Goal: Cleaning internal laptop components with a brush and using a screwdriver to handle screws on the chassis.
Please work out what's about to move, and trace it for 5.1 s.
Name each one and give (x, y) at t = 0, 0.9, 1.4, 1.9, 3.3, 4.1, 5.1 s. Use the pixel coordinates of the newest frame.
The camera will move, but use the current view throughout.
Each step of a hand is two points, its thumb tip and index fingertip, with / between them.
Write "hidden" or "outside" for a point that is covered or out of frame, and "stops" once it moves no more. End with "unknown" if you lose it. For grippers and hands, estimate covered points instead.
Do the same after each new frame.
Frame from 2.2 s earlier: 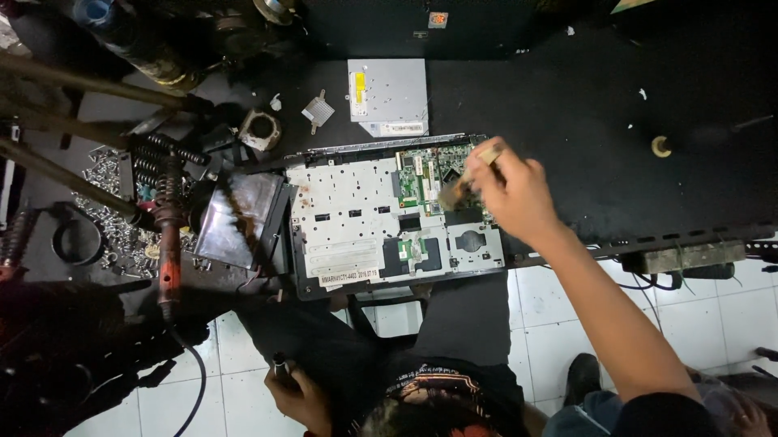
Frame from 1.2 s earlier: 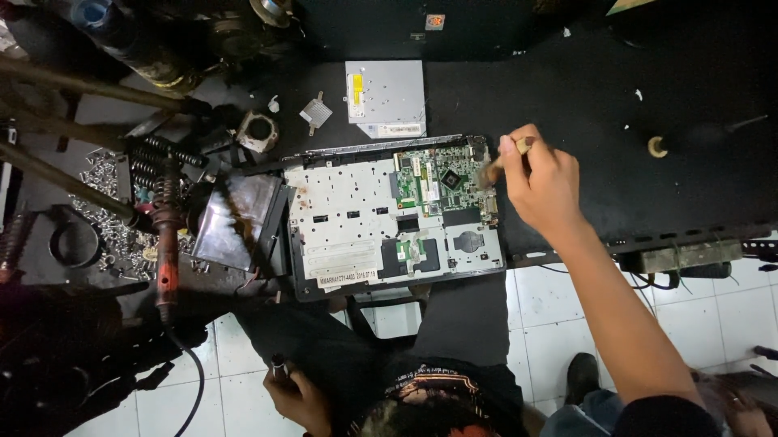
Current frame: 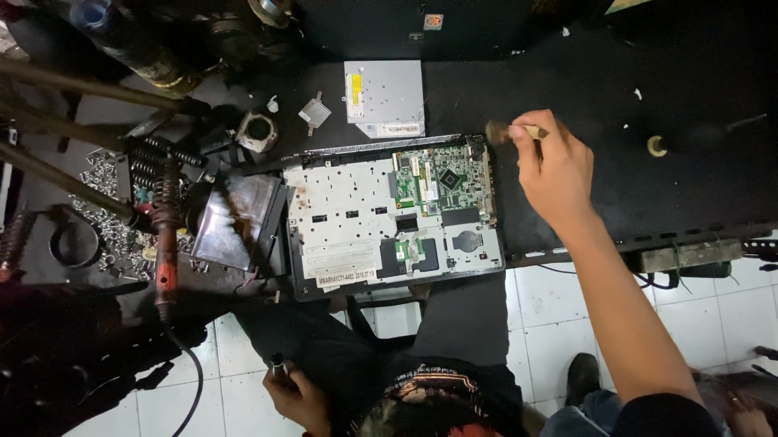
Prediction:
small wooden-handled paintbrush: (513, 131) (510, 161) (509, 162) (496, 166) (431, 157) (418, 172) (492, 157)
right hand: (518, 132)/(520, 130) (513, 140)/(520, 154) (513, 140)/(518, 152) (494, 155)/(498, 167) (441, 145)/(439, 148) (427, 158)/(421, 165) (494, 144)/(499, 150)

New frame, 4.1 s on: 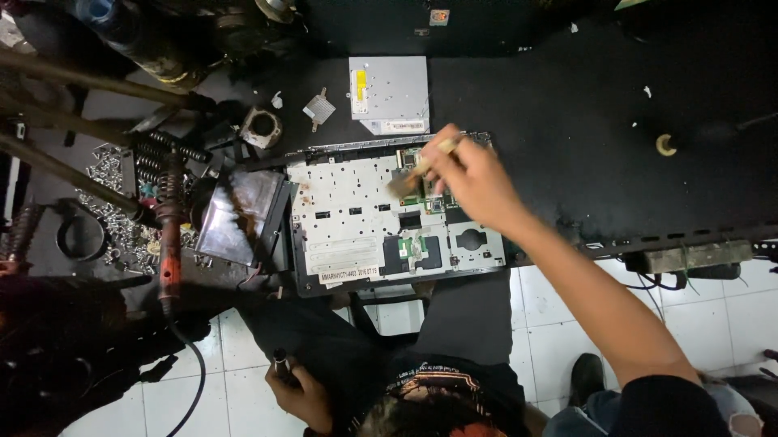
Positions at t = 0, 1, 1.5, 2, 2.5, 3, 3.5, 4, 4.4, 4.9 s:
small wooden-handled paintbrush: (421, 169) (496, 154) (496, 149) (511, 174) (533, 115) (495, 142) (446, 176) (433, 193) (416, 191) (412, 180)
right hand: (430, 154)/(424, 162) (498, 140)/(503, 147) (502, 139)/(500, 143) (508, 153)/(511, 166) (541, 109)/(540, 114) (506, 137)/(498, 139) (449, 174)/(445, 171) (437, 174)/(436, 181) (421, 176)/(422, 182) (415, 165)/(413, 174)

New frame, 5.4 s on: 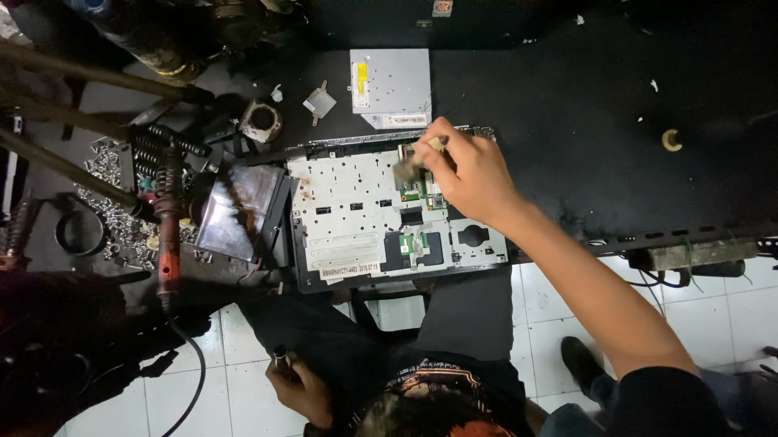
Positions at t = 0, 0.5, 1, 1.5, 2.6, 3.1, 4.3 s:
small wooden-handled paintbrush: (418, 159) (427, 145) (458, 137) (523, 140) (521, 179) (554, 115) (518, 11)
green laptop motherboard with black underside: (447, 170) (447, 170) (447, 170) (447, 170) (450, 170) (460, 144) (466, 53)
right hand: (424, 150)/(424, 154) (433, 139)/(431, 142) (461, 117)/(468, 131) (534, 109)/(543, 127) (441, 209)/(447, 181) (490, 128)/(472, 138) (482, 4)/(490, 4)

